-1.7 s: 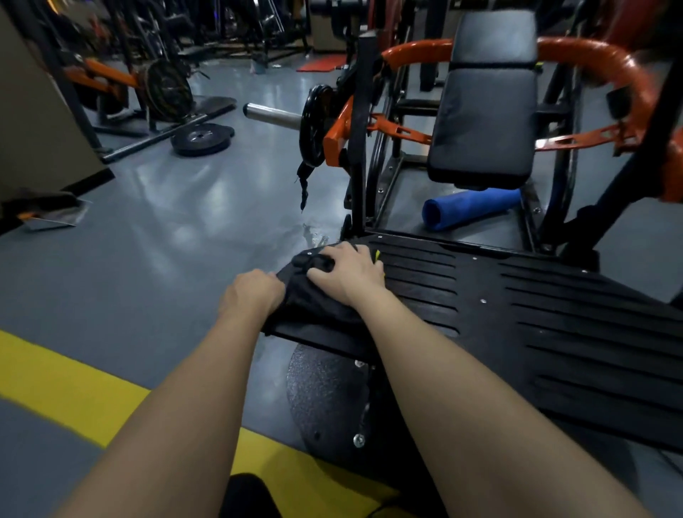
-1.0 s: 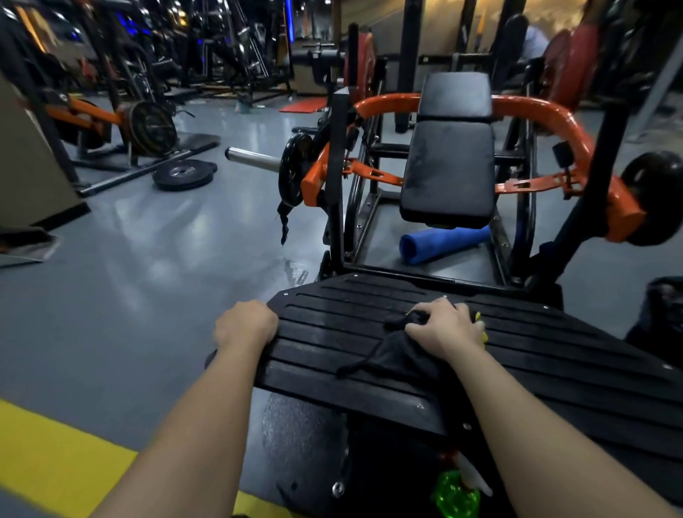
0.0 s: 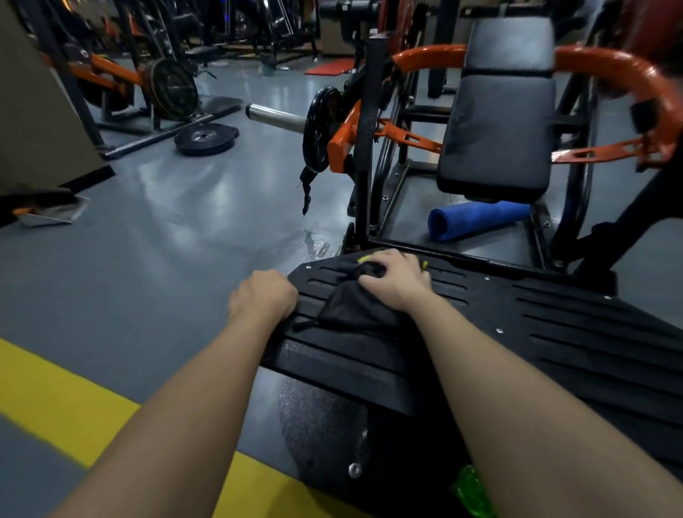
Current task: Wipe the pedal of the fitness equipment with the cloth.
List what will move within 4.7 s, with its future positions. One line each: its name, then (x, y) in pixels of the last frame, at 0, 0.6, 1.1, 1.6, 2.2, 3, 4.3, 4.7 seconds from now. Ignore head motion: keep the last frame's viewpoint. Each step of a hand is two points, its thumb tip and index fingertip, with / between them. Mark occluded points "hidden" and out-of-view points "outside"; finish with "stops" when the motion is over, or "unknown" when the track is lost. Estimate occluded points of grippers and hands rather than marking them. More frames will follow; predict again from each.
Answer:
dark gray and yellow cloth: (361, 301) (385, 290) (335, 285) (433, 289) (313, 265) (397, 260) (448, 362) (464, 354)
left hand: (279, 281)/(269, 288) (277, 282)/(272, 287) (281, 283)/(270, 289) (279, 274)/(270, 287) (280, 272)/(269, 286) (275, 280)/(269, 287) (341, 286)/(342, 280) (446, 315)/(425, 306)
right hand: (360, 277)/(359, 263) (387, 266)/(395, 255) (341, 267)/(345, 253) (440, 267)/(446, 264) (309, 247)/(310, 238) (394, 247)/(404, 240) (460, 342)/(473, 332) (465, 325)/(468, 315)

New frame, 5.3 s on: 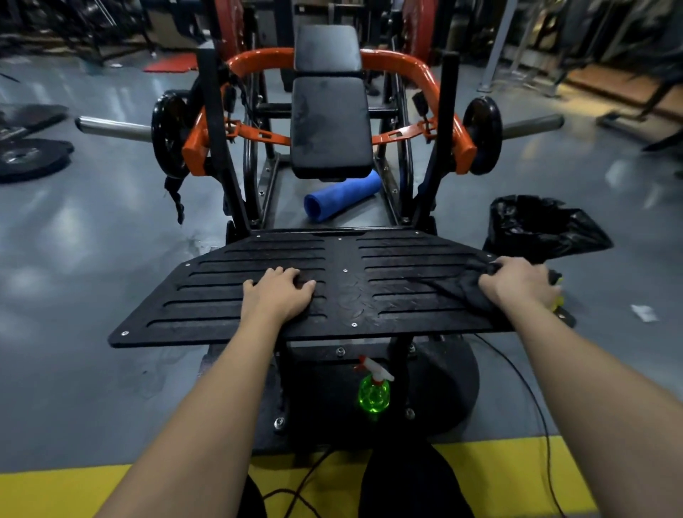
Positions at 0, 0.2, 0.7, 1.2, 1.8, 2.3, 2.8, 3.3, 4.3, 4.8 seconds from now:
dark gray and yellow cloth: (486, 288) (422, 291) (366, 300) (550, 317) (373, 297) (367, 250) (388, 257) (408, 299) (400, 293) (399, 294)
left hand: (311, 279)/(295, 272) (311, 279)/(296, 270) (311, 279)/(305, 268) (328, 283)/(309, 272) (342, 272)/(338, 260) (351, 272)/(341, 257) (351, 268)/(341, 255) (354, 269)/(340, 256) (386, 310)/(380, 279) (389, 312)/(380, 280)
right hand: (489, 281)/(491, 272) (429, 280)/(437, 270) (372, 288)/(371, 271) (554, 306)/(554, 299) (368, 277)/(368, 267) (365, 237)/(367, 231) (384, 245)/(385, 237) (411, 283)/(412, 268) (379, 372)/(386, 380) (375, 382)/(373, 371)

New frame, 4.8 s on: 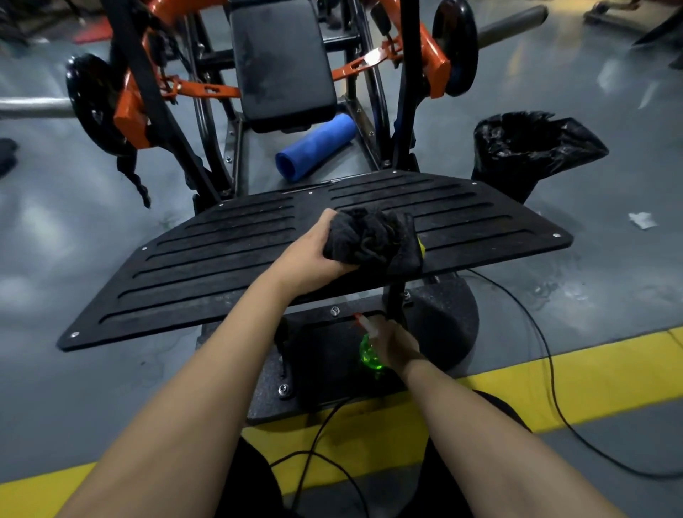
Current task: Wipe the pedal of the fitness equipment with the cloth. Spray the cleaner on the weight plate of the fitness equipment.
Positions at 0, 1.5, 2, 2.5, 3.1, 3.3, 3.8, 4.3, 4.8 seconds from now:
dark gray and yellow cloth: (374, 240) hidden hidden hidden hidden hidden outside outside outside
green spray bottle: (370, 348) outside hidden outside outside outside outside outside outside

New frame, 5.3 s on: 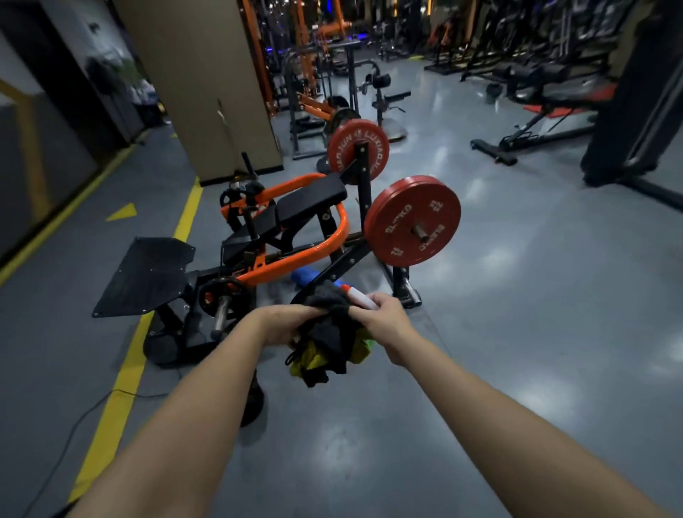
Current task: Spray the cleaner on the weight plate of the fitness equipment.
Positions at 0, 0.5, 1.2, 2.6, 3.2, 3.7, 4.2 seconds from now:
dark gray and yellow cloth: (326, 334) (399, 271) (444, 197) (456, 147) (478, 141) (468, 164) (442, 175)
green spray bottle: (363, 305) (427, 242) (456, 177) (448, 121) (468, 123) (457, 149) (462, 159)
left hand: (340, 310)/(333, 319) (412, 242)/(397, 263) (448, 175)/(438, 191) (449, 132)/(447, 151) (469, 128)/(465, 141) (454, 155)/(461, 162) (430, 172)/(437, 170)
right hand: (345, 311)/(353, 309) (418, 250)/(421, 250) (449, 170)/(452, 183) (449, 116)/(451, 128) (462, 112)/(456, 121) (441, 133)/(427, 141) (435, 149)/(443, 164)

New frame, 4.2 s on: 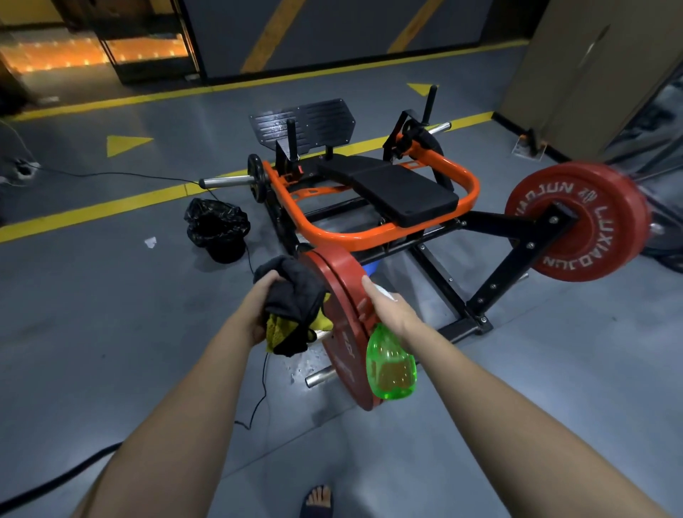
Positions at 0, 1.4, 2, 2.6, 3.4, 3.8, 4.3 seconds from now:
dark gray and yellow cloth: (295, 303) (330, 296) (365, 357) (361, 338) (335, 308) (348, 340) (335, 313)
green spray bottle: (390, 355) (455, 437) (454, 411) (452, 413) (470, 450) (449, 429) (460, 423)
left hand: (285, 277)/(295, 289) (327, 274)/(322, 278) (380, 335)/(392, 302) (369, 307)/(385, 290) (339, 276)/(340, 280) (357, 309)/(358, 276) (336, 282)/(343, 256)
right hand: (365, 277)/(360, 313) (410, 367)/(417, 383) (430, 348)/(437, 363) (437, 352)/(438, 365) (441, 396)/(431, 393) (419, 369)/(418, 361) (428, 369)/(425, 364)

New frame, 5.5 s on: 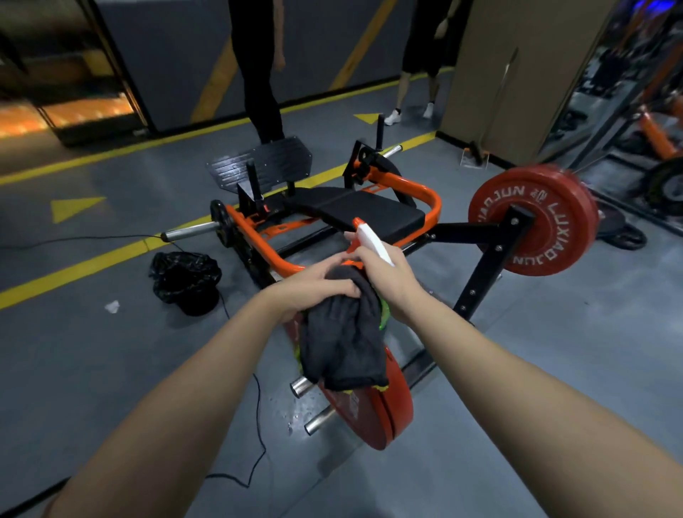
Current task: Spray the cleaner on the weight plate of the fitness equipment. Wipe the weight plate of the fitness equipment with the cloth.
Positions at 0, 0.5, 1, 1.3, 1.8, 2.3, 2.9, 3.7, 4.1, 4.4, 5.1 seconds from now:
dark gray and yellow cloth: (341, 333) (367, 313) (330, 276) (353, 245) (335, 279) (321, 275) (326, 301) (325, 305) (342, 319) (341, 310) (347, 320)
green spray bottle: (376, 256) (360, 242) (307, 224) (281, 231) (291, 263) (285, 263) (281, 269) (274, 278) (293, 268) (288, 272) (287, 272)
left hand: (361, 293)/(365, 264) (367, 275)/(381, 260) (324, 238)/(333, 243) (304, 219)/(303, 227) (323, 280)/(330, 263) (320, 270)/(319, 265) (321, 271)/(321, 282) (332, 275)/(317, 274) (339, 285)/(330, 278) (331, 281)/(322, 275) (329, 278)/(320, 277)
right hand: (354, 254)/(344, 237) (341, 236)/(367, 232) (314, 264)/(338, 253) (359, 225)/(371, 222) (311, 285)/(337, 270) (312, 273)/(327, 269) (325, 310)/(338, 298) (327, 309)/(336, 302) (338, 316)/(350, 298) (326, 294)/(347, 290) (334, 305)/(355, 308)

